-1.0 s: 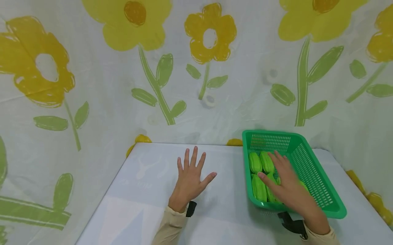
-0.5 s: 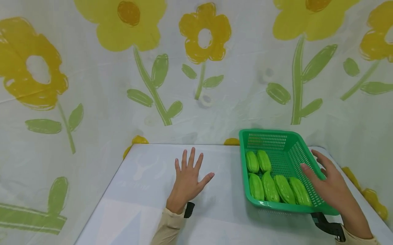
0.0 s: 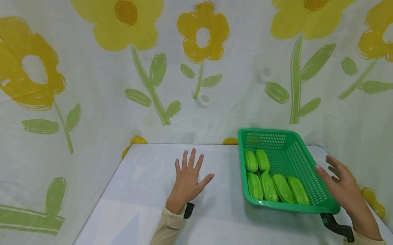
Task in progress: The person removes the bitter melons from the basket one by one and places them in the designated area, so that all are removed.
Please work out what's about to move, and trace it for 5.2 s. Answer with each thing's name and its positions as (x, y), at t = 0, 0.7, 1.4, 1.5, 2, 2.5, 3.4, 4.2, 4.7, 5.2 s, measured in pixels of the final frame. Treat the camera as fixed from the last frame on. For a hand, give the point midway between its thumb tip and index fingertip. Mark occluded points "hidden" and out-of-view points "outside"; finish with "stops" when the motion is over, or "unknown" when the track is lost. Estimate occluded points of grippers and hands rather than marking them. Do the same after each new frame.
right hand: (324, 161) (320, 169) (318, 177) (318, 179) stops

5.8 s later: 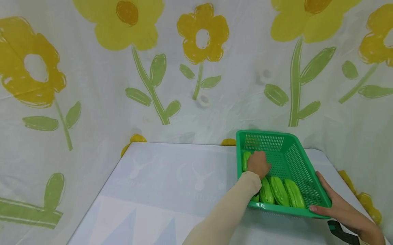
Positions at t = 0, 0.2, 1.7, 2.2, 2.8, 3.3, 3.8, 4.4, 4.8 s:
green bitter melon: hidden hidden (269, 163) (270, 166) (272, 159) (273, 155) (268, 150) (259, 146) (244, 142)
left hand: (268, 167) (266, 166) (269, 169) (272, 169) (272, 157) (272, 151) (266, 145) (256, 141) (242, 139)

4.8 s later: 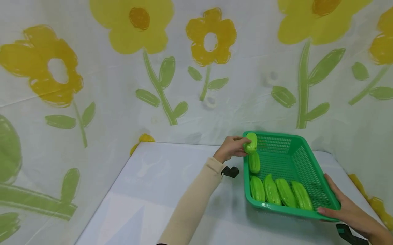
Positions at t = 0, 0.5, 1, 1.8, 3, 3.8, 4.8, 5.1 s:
green bitter melon: (251, 143) (241, 141) (237, 140) (220, 138) (203, 148) (201, 154) (199, 159) (199, 160)
left hand: (248, 139) (239, 137) (234, 137) (216, 136) (199, 146) (198, 152) (196, 157) (195, 158)

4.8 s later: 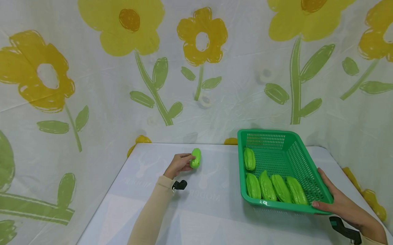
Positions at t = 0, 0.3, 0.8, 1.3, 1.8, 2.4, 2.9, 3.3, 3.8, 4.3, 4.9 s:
left hand: (192, 157) (192, 158) (192, 159) (192, 159) (192, 159) (191, 160) (190, 161) (186, 159) (187, 154) (196, 149) (214, 141)

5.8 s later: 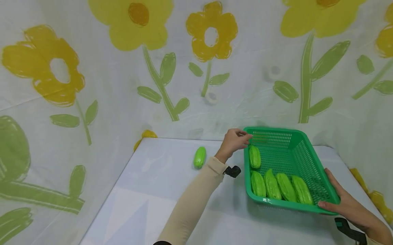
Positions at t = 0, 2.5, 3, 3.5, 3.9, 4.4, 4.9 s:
green bitter melon: (255, 157) hidden hidden hidden (266, 161) (269, 157) (271, 153)
left hand: (250, 136) (265, 163) unknown

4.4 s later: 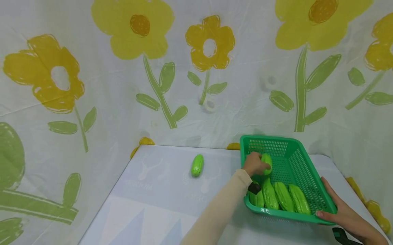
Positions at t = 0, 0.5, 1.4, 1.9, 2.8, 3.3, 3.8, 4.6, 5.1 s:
green bitter melon: (266, 165) (268, 161) (258, 154) (249, 153) (230, 152) (224, 156) (220, 159) (218, 164) (217, 165)
left hand: (266, 163) (267, 159) (257, 153) (247, 152) (229, 151) (222, 155) (218, 159) (216, 165) (215, 166)

